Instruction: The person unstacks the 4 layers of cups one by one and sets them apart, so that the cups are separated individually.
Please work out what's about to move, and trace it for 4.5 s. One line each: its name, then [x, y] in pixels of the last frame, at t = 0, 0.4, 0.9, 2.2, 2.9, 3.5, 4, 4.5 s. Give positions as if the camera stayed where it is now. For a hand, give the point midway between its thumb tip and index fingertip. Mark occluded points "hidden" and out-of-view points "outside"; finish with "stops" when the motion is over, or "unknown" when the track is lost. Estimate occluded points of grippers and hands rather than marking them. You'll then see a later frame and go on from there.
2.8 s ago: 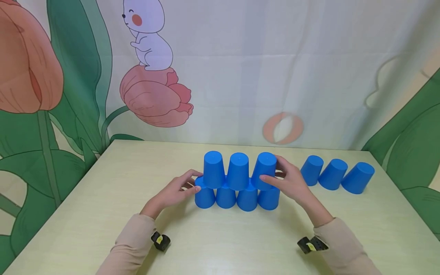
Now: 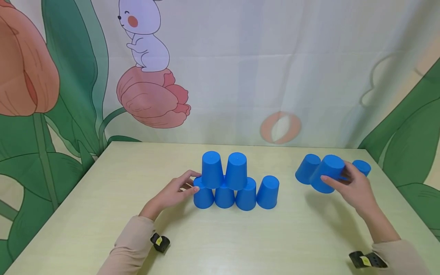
blue plastic cup: [327, 173] [344, 178] [363, 185] [379, 186] stops
right hand: [322, 166] [337, 168] [356, 174] [374, 178] [380, 174] [371, 172] [353, 169] [331, 167]

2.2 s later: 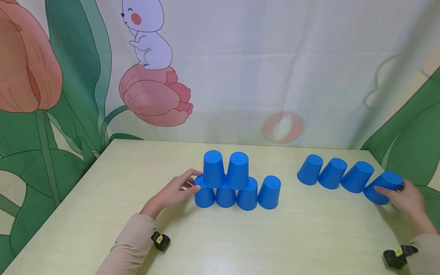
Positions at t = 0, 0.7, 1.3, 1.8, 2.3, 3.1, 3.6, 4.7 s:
right hand: [377, 180] [383, 176] [375, 174] [355, 170] [333, 168] [295, 165] [273, 165] [236, 160]

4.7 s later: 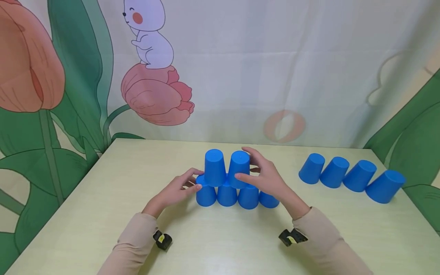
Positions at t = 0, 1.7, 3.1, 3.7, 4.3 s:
blue plastic cup: [239, 169] [279, 176] [319, 183] [330, 183] [342, 184]
right hand: [238, 159] [276, 164] [313, 169] [324, 169] [336, 171]

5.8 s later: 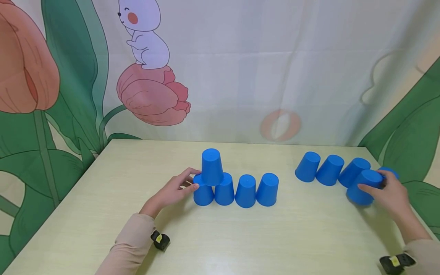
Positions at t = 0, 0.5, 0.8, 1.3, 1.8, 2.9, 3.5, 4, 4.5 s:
right hand: [358, 173] [359, 168] [349, 164] [333, 159] [312, 157] [253, 155] [232, 158] [219, 159] [213, 160]

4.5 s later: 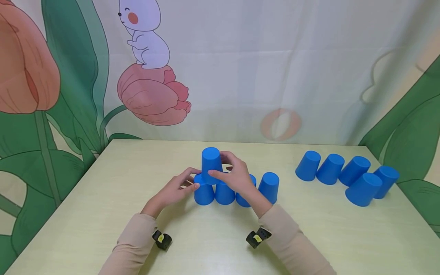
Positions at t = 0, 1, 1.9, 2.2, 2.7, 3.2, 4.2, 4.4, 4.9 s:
blue plastic cup: [212, 166] [222, 169] [249, 170] [263, 169] [285, 167] [307, 169] [326, 179] [326, 180] [318, 182]
right hand: [214, 159] [222, 163] [249, 165] [262, 164] [283, 162] [305, 164] [323, 172] stops

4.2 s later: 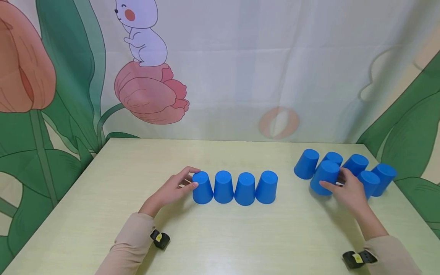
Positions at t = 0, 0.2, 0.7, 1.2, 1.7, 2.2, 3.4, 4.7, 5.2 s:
blue plastic cup: [267, 187] [267, 187] [267, 187] [267, 187] [267, 187] [267, 187] [271, 188] [321, 196] [343, 193]
right hand: [321, 171] [322, 172] [323, 171] [317, 166] [294, 169] [275, 174] [270, 176] [320, 183] [341, 181]

